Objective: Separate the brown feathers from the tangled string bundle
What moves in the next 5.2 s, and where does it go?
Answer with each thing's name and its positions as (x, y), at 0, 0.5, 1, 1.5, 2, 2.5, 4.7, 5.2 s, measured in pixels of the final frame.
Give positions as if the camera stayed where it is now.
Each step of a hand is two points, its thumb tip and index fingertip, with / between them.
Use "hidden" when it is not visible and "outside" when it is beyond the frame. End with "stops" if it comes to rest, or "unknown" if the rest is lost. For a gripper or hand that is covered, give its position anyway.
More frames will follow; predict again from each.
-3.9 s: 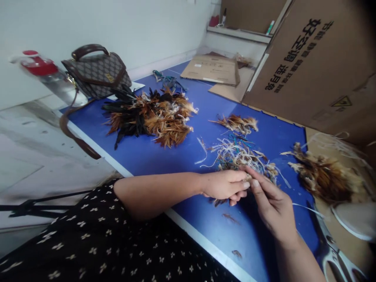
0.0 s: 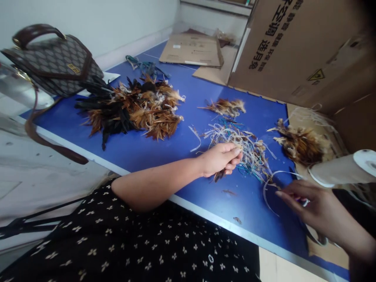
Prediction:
small bunch of brown feathers: (231, 157) (242, 178) (245, 182) (265, 184) (289, 198) (294, 181) (243, 54) (177, 121)
white string: (271, 177) (280, 178) (279, 181) (283, 192) (318, 186) (311, 186) outside (274, 136)
left hand: (243, 150)/(239, 158) (251, 167)/(253, 175) (254, 169)/(256, 176) (273, 185)/(266, 192) (295, 203)/(293, 211) (300, 184)/(292, 188) outside (179, 92)/(181, 104)
right hand: (276, 194)/(275, 196) (271, 193)/(272, 195) (273, 197)/(275, 189) (290, 203)/(283, 202) (306, 191)/(294, 194) (315, 199)/(308, 196) unknown

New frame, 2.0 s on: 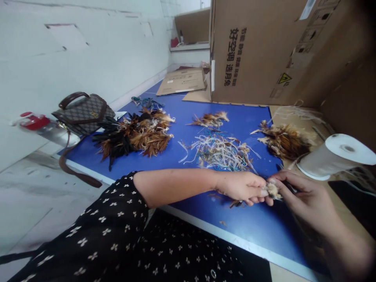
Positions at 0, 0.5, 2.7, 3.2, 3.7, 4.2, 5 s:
small bunch of brown feathers: (264, 192) (272, 175) (170, 89) (144, 135) (173, 191) (166, 212) (167, 213)
white string: (286, 174) (285, 177) (267, 82) (193, 133) (196, 201) (199, 220) (203, 241)
left hand: (272, 196)/(269, 204) (279, 177)/(270, 182) (162, 62)/(169, 62) (142, 117)/(142, 124) (176, 182)/(183, 188) (168, 209)/(177, 210) (172, 213)/(172, 214)
right hand: (271, 180)/(269, 187) (287, 189)/(283, 186) unknown

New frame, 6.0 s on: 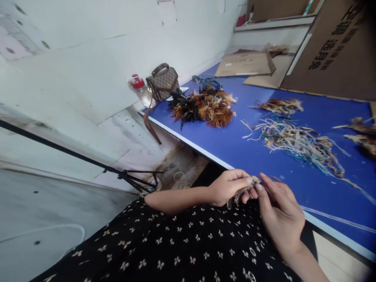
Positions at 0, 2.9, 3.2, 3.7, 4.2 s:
small bunch of brown feathers: (248, 186) (242, 180) (244, 183) (243, 183) (238, 174)
white string: (320, 213) (311, 200) (313, 208) (318, 209) (315, 208)
left hand: (256, 179)/(251, 185) (250, 175)/(243, 179) (253, 181)/(247, 184) (253, 181)/(244, 183) (248, 169)/(239, 174)
right hand: (259, 187)/(261, 174) (266, 190)/(270, 191) (257, 187)/(257, 187) (266, 185)/(267, 186) (256, 189)/(259, 188)

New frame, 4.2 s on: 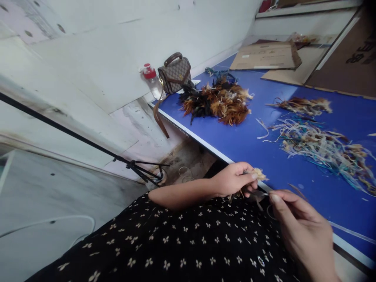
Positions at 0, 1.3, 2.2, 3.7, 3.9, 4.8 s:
small bunch of brown feathers: (251, 178) (259, 187) (307, 143) (293, 149) (291, 150) (298, 146)
white string: (347, 230) (344, 228) (356, 175) outside outside outside
left hand: (264, 175)/(253, 178) (277, 189)/(264, 192) (353, 136)/(324, 149) (319, 145)/(302, 150) (318, 145)/(301, 151) (326, 136)/(306, 145)
right hand: (272, 197)/(273, 195) (269, 193)/(271, 182) (324, 140)/(318, 142) (300, 146)/(301, 138) (296, 146)/(298, 139) (312, 145)/(308, 133)

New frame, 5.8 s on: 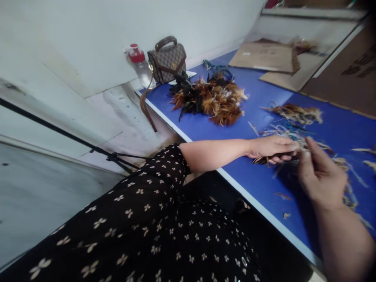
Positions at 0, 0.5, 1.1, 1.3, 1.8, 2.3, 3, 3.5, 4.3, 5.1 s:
small bunch of brown feathers: (288, 152) (287, 154) (286, 156) (286, 156) (291, 154) (289, 153) (286, 146) (287, 150) (286, 169) (289, 156)
white string: (363, 222) (293, 173) outside (293, 177) (297, 171) (305, 168) (330, 149) (305, 191) (314, 204) (305, 195)
left hand: (312, 155)/(293, 154) (312, 160)/(292, 157) (315, 158)/(293, 161) (314, 159)/(297, 162) (315, 155)/(298, 157) (312, 151)/(299, 155) (307, 144)/(295, 148) (312, 146)/(296, 151) (302, 188)/(289, 182) (298, 159)/(287, 162)
right hand: (299, 156)/(306, 140) (298, 155)/(303, 143) (295, 158)/(298, 145) (296, 158)/(295, 151) (309, 153)/(304, 150) (313, 153)/(314, 148) (347, 155)/(339, 150) unknown

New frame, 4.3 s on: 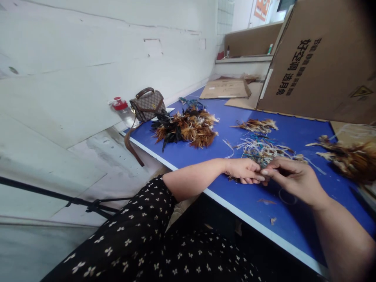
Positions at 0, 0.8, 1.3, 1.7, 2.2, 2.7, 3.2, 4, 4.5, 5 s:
small bunch of brown feathers: (257, 174) (258, 162) (260, 163) (256, 165) (259, 162) (254, 155) (250, 150) (264, 165) stops
white string: (286, 200) (280, 193) (285, 194) (264, 169) (284, 192) (261, 155) (260, 152) (281, 191) (283, 186) (283, 190)
left hand: (273, 187)/(264, 185) (265, 163)/(259, 167) (274, 167)/(268, 169) (258, 166)/(257, 170) (271, 162)/(265, 165) (268, 148)/(261, 154) (263, 140)/(256, 147) (266, 168)/(263, 174) (262, 165)/(264, 170) (264, 165)/(264, 170)
right hand: (262, 170)/(266, 175) (262, 170)/(263, 171) (269, 162)/(270, 169) (264, 169)/(263, 172) (269, 160)/(269, 167) (259, 161)/(259, 167) (260, 160)/(263, 167) (269, 162)/(270, 171) stops

